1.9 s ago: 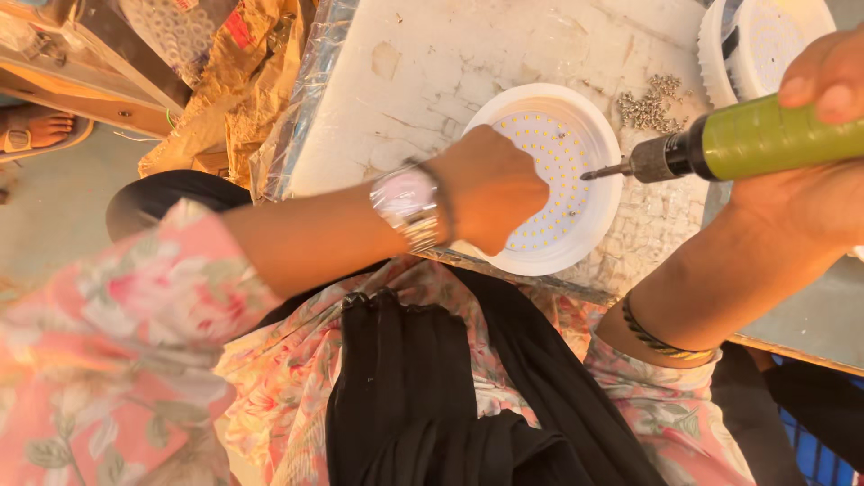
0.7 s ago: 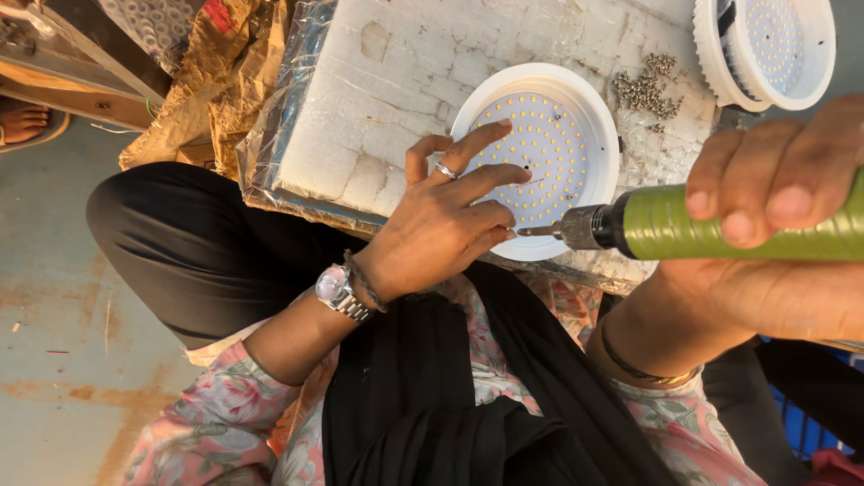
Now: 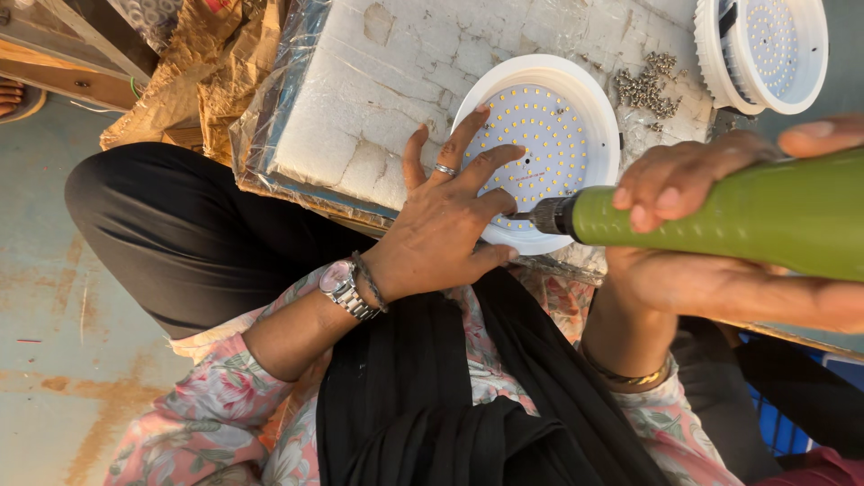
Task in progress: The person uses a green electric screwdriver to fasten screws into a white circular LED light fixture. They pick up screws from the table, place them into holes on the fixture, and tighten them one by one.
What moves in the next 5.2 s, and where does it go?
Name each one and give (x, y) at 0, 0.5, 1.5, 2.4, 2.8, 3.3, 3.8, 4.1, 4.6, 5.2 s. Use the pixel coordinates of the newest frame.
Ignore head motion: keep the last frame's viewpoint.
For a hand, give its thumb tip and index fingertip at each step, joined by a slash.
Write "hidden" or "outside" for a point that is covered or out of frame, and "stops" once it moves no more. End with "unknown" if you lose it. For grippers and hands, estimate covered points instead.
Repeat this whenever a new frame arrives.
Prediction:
green electric screwdriver: (702, 216) (691, 218) (709, 180) outside outside outside outside outside outside (810, 174)
white round LED light fixture: (533, 155) (535, 159) (534, 145) (527, 147) (523, 151) (515, 160) (512, 158) (514, 163) (516, 166) (519, 158)
left hand: (507, 257)/(504, 223) (491, 235)/(501, 213) (470, 166)/(520, 92) (465, 108)/(469, 75) (460, 108)/(474, 79) (540, 75)/(532, 54) (545, 89)/(545, 62) (542, 91)/(537, 67) (541, 90)/(538, 68) (550, 95)/(545, 66)
right hand: outside/(744, 174) outside/(705, 194) outside/(735, 141) outside outside outside outside outside outside outside/(855, 137)

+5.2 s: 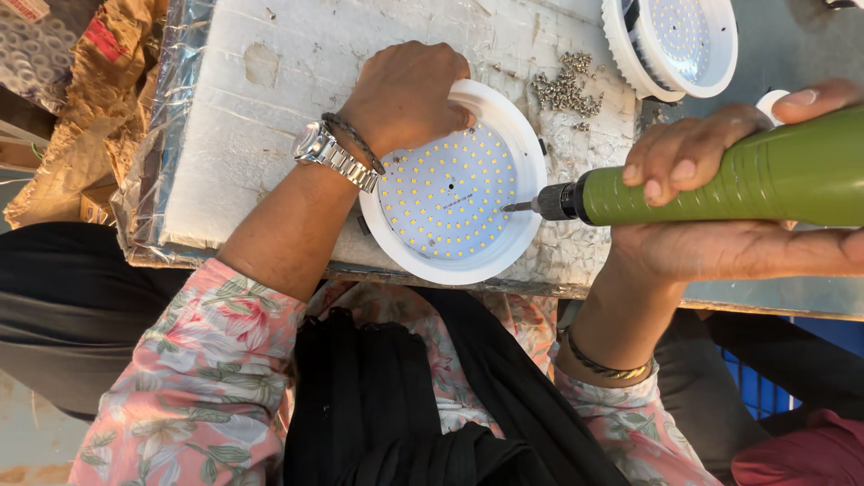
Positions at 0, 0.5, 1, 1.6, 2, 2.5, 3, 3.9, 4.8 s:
green electric screwdriver: (715, 184) (690, 189) (638, 204) (673, 190) (683, 192) (601, 209) (623, 205) (687, 200) (604, 216)
white round LED light fixture: (454, 182) (452, 183) (446, 179) (448, 182) (449, 184) (429, 165) (445, 186) (448, 198) (434, 181)
left hand: (467, 122)/(457, 93) (465, 119)/(456, 90) (456, 109)/(461, 72) (456, 114)/(463, 77) (458, 120)/(462, 81) (447, 93)/(446, 66) (454, 109)/(457, 78) (454, 131)/(461, 92) (442, 102)/(448, 74)
right hand: outside/(747, 146) (860, 262)/(748, 121) (788, 247)/(713, 152) (846, 250)/(701, 154) (842, 265)/(702, 160) (661, 227)/(672, 245) (758, 254)/(684, 231) outside/(713, 160) (678, 228)/(671, 246)

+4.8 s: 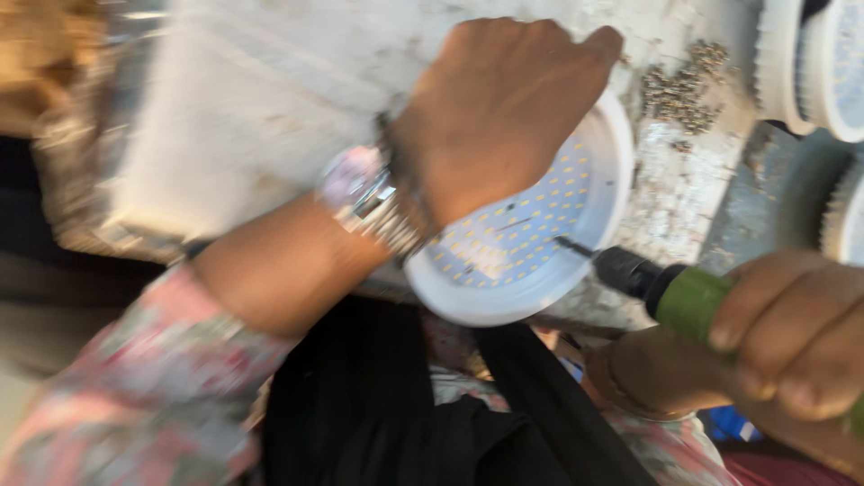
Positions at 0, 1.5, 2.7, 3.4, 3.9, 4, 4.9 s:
green electric screwdriver: (722, 317) outside outside (810, 272) (780, 271) (777, 269) (738, 250)
white round LED light fixture: (513, 200) outside hidden hidden hidden hidden hidden
white round LED light fixture: (837, 61) (837, 61) (584, 250) (538, 234) (527, 230) (527, 229) (496, 207)
left hand: (561, 93)/(587, 54) outside (531, 411)/(574, 319) (560, 404)/(567, 269) (571, 390)/(575, 247) (574, 386)/(575, 244) (591, 303)/(550, 189)
right hand: (841, 398)/(804, 397) outside outside outside/(850, 268) outside/(814, 270) outside/(809, 270) (821, 289)/(770, 264)

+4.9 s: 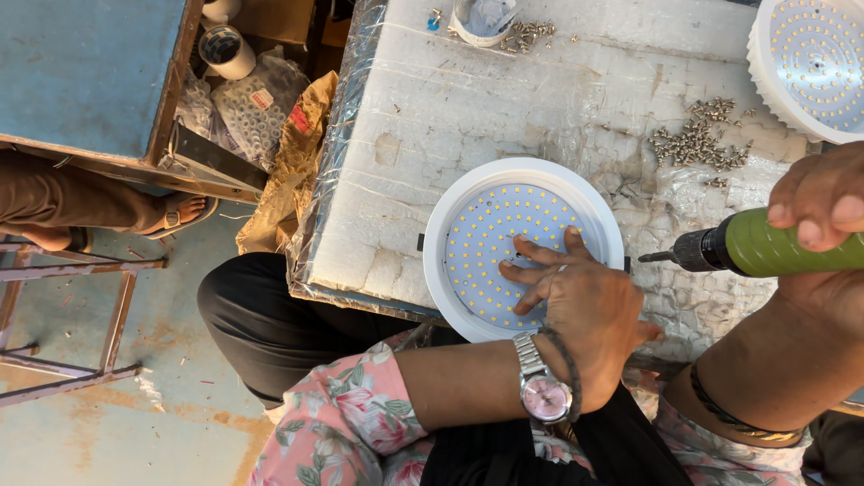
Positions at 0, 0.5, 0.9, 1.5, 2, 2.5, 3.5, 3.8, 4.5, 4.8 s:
green electric screwdriver: (772, 243) (767, 241) (769, 245) (765, 255) (767, 256) (769, 257) outside outside outside outside
white round LED light fixture: (522, 254) (522, 254) (517, 259) (509, 265) (503, 265) (504, 265) (498, 266) (509, 265) stops
left hand: (649, 329)/(562, 231) (656, 314)/(562, 220) (570, 391)/(536, 279) (554, 419)/(525, 283) (540, 414)/(520, 287) (540, 409)/(518, 284) (534, 399)/(519, 283) (583, 205)/(592, 196) (648, 87)/(696, 75) (672, 103)/(713, 104)
right hand: outside/(830, 251) (862, 255)/(826, 252) (853, 255)/(829, 261) (852, 242)/(837, 264) outside/(825, 273) outside/(826, 265) outside outside outside outside

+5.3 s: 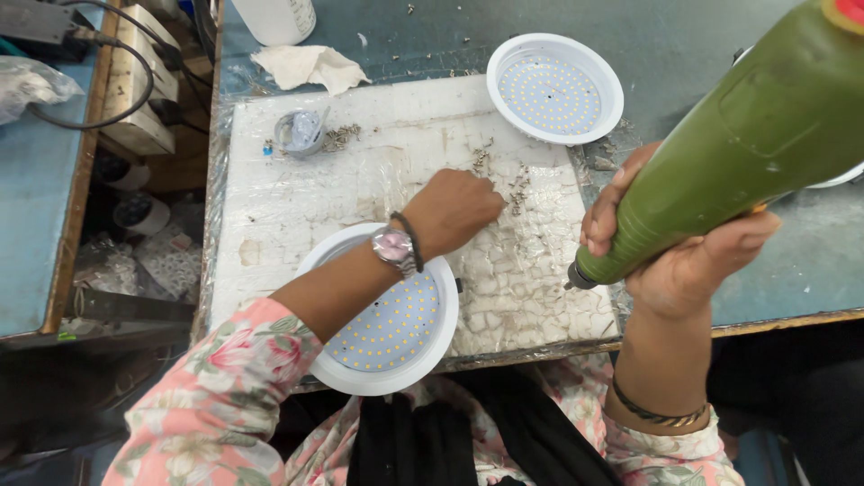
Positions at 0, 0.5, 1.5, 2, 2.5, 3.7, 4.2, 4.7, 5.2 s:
green electric screwdriver: (722, 151) (723, 153) (670, 177) (628, 172) (543, 203) (560, 176) (542, 150) (527, 174) (480, 145)
left hand: (479, 208)/(473, 212) (482, 142)/(484, 142) (467, 198)/(468, 203) (460, 185)/(462, 192) (370, 272)/(375, 270) outside/(436, 435) outside/(459, 442) outside/(437, 452) (370, 266)/(367, 275)
right hand: (783, 241)/(632, 193) (784, 234)/(646, 187) (769, 234)/(636, 187) (741, 220)/(604, 187) (634, 184)/(547, 180) (657, 134)/(561, 137) (620, 194)/(513, 167) (632, 174)/(511, 166) (606, 105)/(495, 140)

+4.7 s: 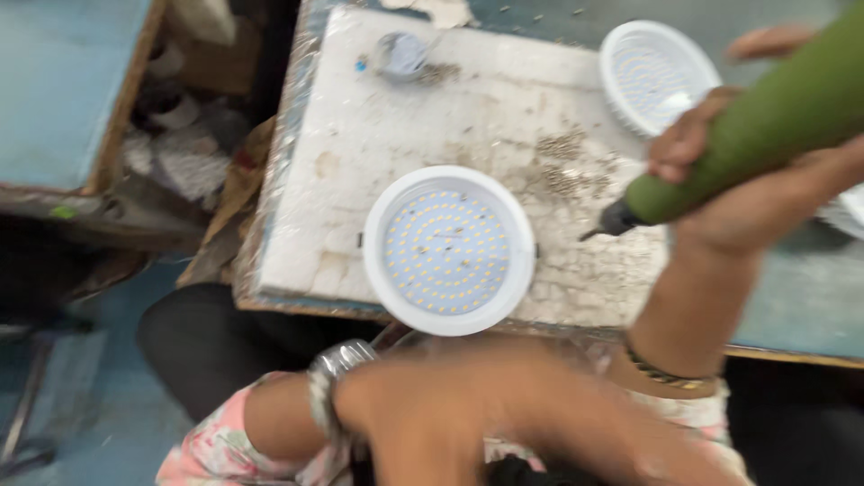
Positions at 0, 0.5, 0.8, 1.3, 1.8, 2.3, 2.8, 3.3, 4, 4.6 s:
green electric screwdriver: (743, 132) (673, 98) (632, 104) (656, 137) (636, 137) (573, 121) (592, 133) (666, 173) (547, 219) (505, 211)
left hand: (566, 442)/(598, 369) (455, 201)/(449, 209) (466, 203)/(459, 192) (484, 246)/(471, 235) (483, 243)/(476, 230) (480, 248)/(480, 217) (471, 239)/(474, 229) (463, 207)/(456, 193) (414, 308)/(392, 299) (425, 308)/(402, 287)
right hand: outside/(708, 126) outside/(686, 99) (859, 82)/(679, 88) (842, 148)/(657, 144) (796, 170)/(616, 150) (680, 130)/(559, 125) (725, 128)/(591, 113) (829, 186)/(691, 153) (714, 243)/(561, 161) (649, 241)/(495, 161)

